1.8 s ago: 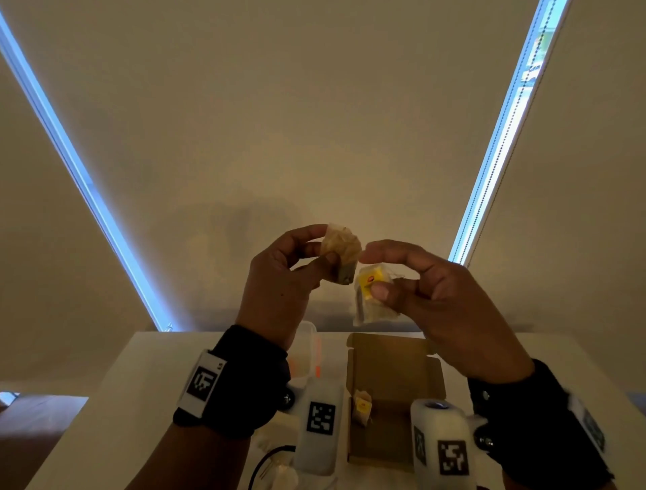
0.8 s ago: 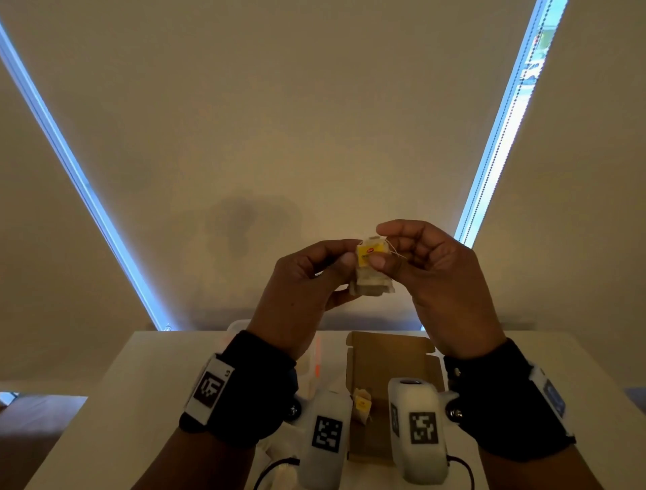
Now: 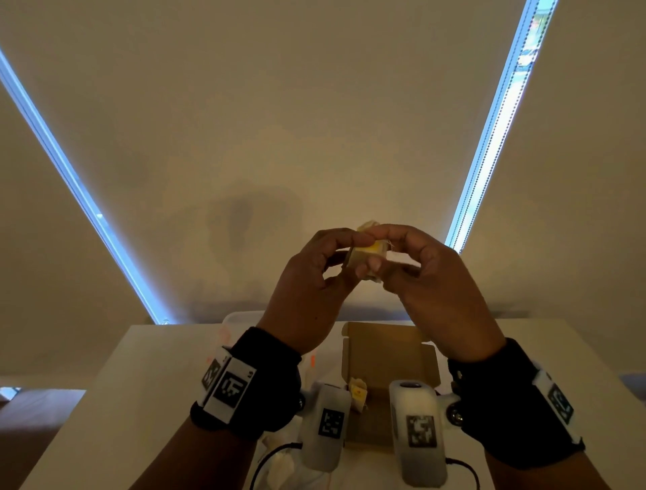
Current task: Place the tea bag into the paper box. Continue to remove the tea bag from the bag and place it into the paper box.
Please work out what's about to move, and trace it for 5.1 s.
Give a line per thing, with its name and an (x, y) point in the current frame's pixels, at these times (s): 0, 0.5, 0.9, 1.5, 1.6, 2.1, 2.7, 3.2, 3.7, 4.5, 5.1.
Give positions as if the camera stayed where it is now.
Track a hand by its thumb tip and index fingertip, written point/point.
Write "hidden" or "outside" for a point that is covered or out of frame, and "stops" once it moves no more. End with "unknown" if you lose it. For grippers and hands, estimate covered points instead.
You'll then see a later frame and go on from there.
white tea bag with yellow tag: (367, 253) (378, 329) (363, 398) (354, 398) (355, 397) (356, 402) (356, 409) stops
clear zip bag of tea bags: (283, 465) (283, 465) (283, 465) (283, 465) (283, 465) (283, 465) (283, 465) (284, 436) (270, 455) (268, 466) (264, 467)
left hand: (367, 263)/(371, 240) (370, 338)/(372, 321) (345, 424)/(348, 419) (337, 436)/(345, 434) (338, 436)/(346, 433) (343, 428)/(347, 427) (338, 415)/(343, 416) outside/(289, 476) (258, 464)/(258, 452) (270, 454)/(265, 442) (268, 448)/(264, 438)
right hand: (370, 256)/(368, 230) (374, 334)/(373, 316) (366, 406)/(362, 386) (362, 413)/(359, 400) (359, 415)/(361, 403) (359, 415)/(364, 407) (362, 420)/(365, 410) (358, 447)/(357, 444) outside outside/(269, 471) (288, 472)/(280, 462)

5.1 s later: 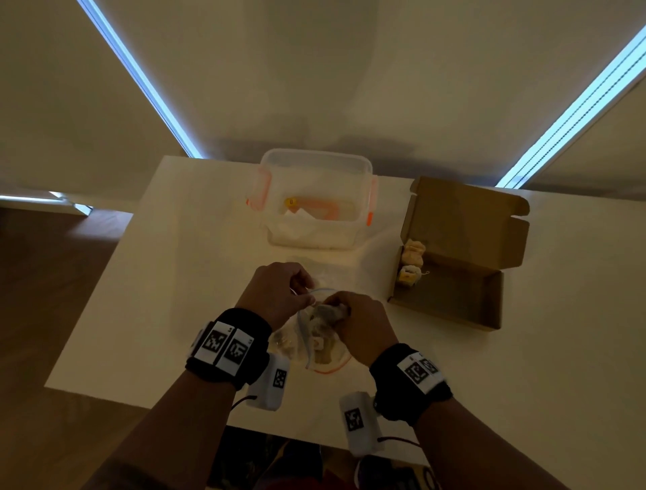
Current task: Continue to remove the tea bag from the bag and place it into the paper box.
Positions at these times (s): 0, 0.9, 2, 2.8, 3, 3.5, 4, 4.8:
clear zip bag of tea bags: (315, 331) (362, 420) stops
white tea bag with yellow tag: hidden (355, 241) (510, 14) outside outside outside outside outside
tan tea bag: hidden hidden (429, 77) (424, 62) (408, 66) (397, 83) (378, 111) outside
left hand: (313, 298)/(309, 289) (362, 184)/(413, 227) outside/(511, 7) (459, 3)/(468, 29) (430, 4)/(444, 32) (406, 25)/(433, 42) (396, 68)/(427, 83) outside
right hand: (332, 321)/(324, 311) (348, 245)/(351, 236) (525, 9)/(516, 18) outside outside outside outside outside

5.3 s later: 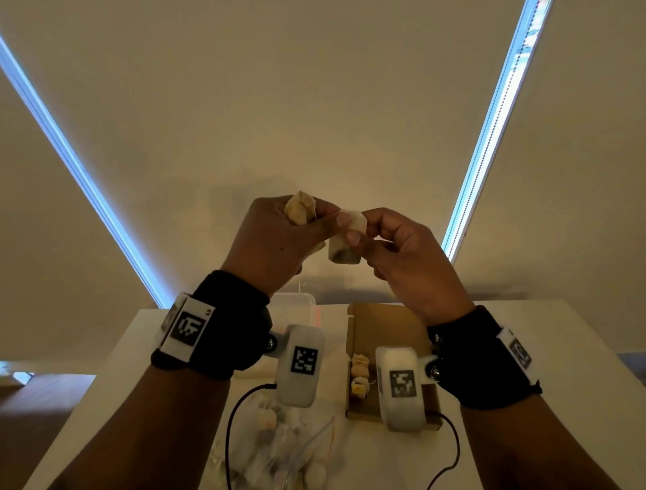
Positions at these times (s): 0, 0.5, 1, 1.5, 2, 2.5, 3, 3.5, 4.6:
white tea bag with yellow tag: (346, 238) (338, 218) (333, 236) (330, 194) (334, 198) (337, 218) (347, 211) (346, 203) (340, 208)
tan tea bag: (300, 208) (289, 197) (293, 205) (284, 179) (293, 180) (310, 198) (310, 192) (308, 191) (308, 198)
left hand: (340, 211)/(338, 217) (330, 195)/(334, 199) (331, 208)/(333, 217) (312, 173)/(318, 183) (323, 175)/(329, 181) (335, 194)/(340, 208) (336, 187)/(343, 198) (337, 187)/(347, 195) (332, 191)/(343, 201)
right hand: (352, 233)/(347, 230) (356, 241)/(340, 237) (396, 183)/(391, 205) (338, 244)/(320, 260) (368, 222)/(349, 215) (360, 184)/(353, 187) (364, 196)/(358, 192) (388, 183)/(360, 189) (349, 200)/(333, 219)

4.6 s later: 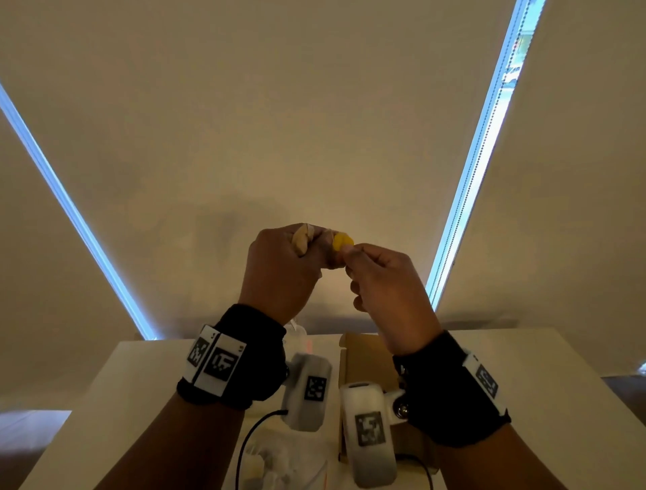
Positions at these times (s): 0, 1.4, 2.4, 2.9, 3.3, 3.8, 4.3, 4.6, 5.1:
white tea bag with yellow tag: (334, 250) (365, 271) hidden hidden (376, 252) (370, 253) hidden hidden hidden
white tea bag with yellow tag: hidden hidden (373, 227) (343, 241) (343, 248) (351, 252) (358, 244) (370, 242) (365, 249)
tan tea bag: (302, 238) (305, 245) (251, 242) (298, 239) (298, 243) (306, 241) (306, 237) (304, 243) (296, 241)
left hand: (326, 232)/(338, 242) (307, 216)/(335, 221) (272, 238)/(284, 235) (331, 248)/(334, 250) (332, 250)/(332, 257) (342, 247)/(342, 245) (339, 243)/(342, 247) (334, 251)/(328, 251) (325, 241)/(328, 241)
right hand: (344, 242)/(327, 262) (350, 234)/(333, 239) (389, 214)/(381, 218) (361, 232)/(355, 226) (373, 239)/(368, 220) (355, 241)/(357, 225) (351, 227)/(354, 234) (368, 231)/(373, 230) (365, 238)/(361, 243)

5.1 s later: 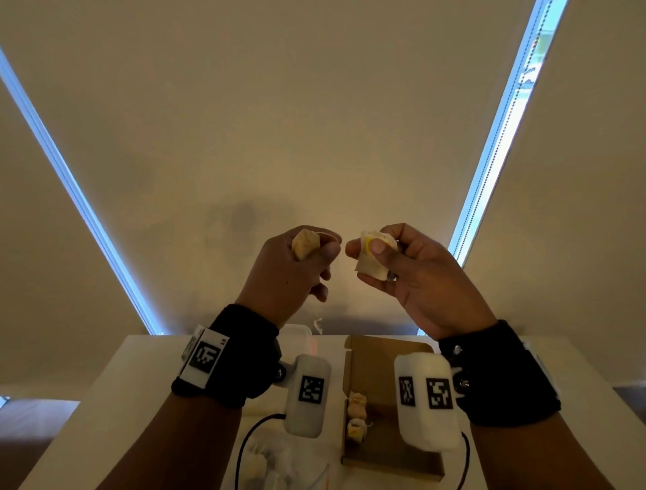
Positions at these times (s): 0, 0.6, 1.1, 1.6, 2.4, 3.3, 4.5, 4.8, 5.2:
white tea bag with yellow tag: (376, 255) (378, 258) (393, 332) (369, 410) (355, 434) stops
tan tea bag: (305, 243) (337, 250) (361, 327) (343, 410) (315, 416) (347, 336) (360, 254) (379, 234) (364, 250)
left hand: (334, 244)/(337, 244) (368, 251)/(362, 256) (386, 332)/(381, 333) (365, 416)/(364, 416) (333, 421)/(333, 423) (365, 357)/(354, 326) (288, 247)/(302, 243) (267, 267)/(279, 258) (362, 249)/(354, 239)
right hand: (375, 242)/(371, 247) (392, 262)/(392, 259) (393, 329)/(392, 324) (378, 420)/(372, 415) (367, 438)/(361, 436) (348, 340)/(352, 338) (377, 250)/(364, 235) (396, 232)/(388, 220) (376, 246)/(374, 226)

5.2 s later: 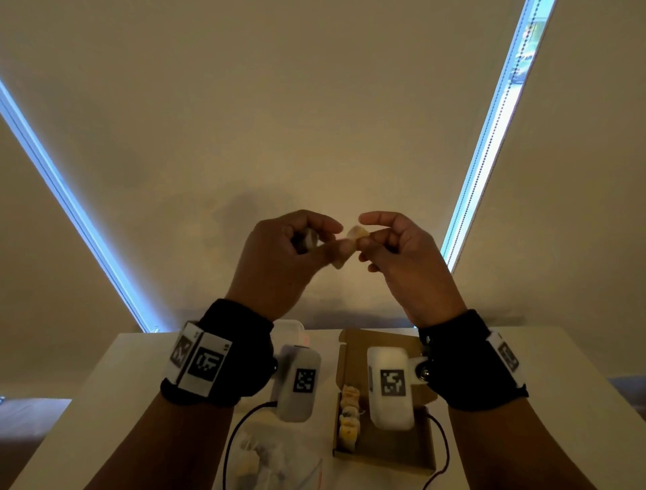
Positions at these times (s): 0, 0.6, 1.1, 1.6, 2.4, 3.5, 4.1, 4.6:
tan tea bag: (350, 243) (322, 231) (318, 249) (315, 263) (328, 251) (317, 244) (324, 239) (348, 232)
left hand: (347, 242)/(340, 232) (317, 224)/(322, 213) (314, 226)/(322, 232) (314, 238)/(318, 239) (323, 225)/(329, 235) (309, 219)/(321, 236) (317, 218)/(328, 230) (273, 206)/(310, 218)
right hand: (363, 239)/(361, 218) (334, 230)/(326, 225) (336, 232)/(328, 248) (363, 218)/(343, 232) (340, 269)/(326, 282) (328, 251)/(329, 240) (322, 220)/(327, 219) (352, 222)/(347, 221)

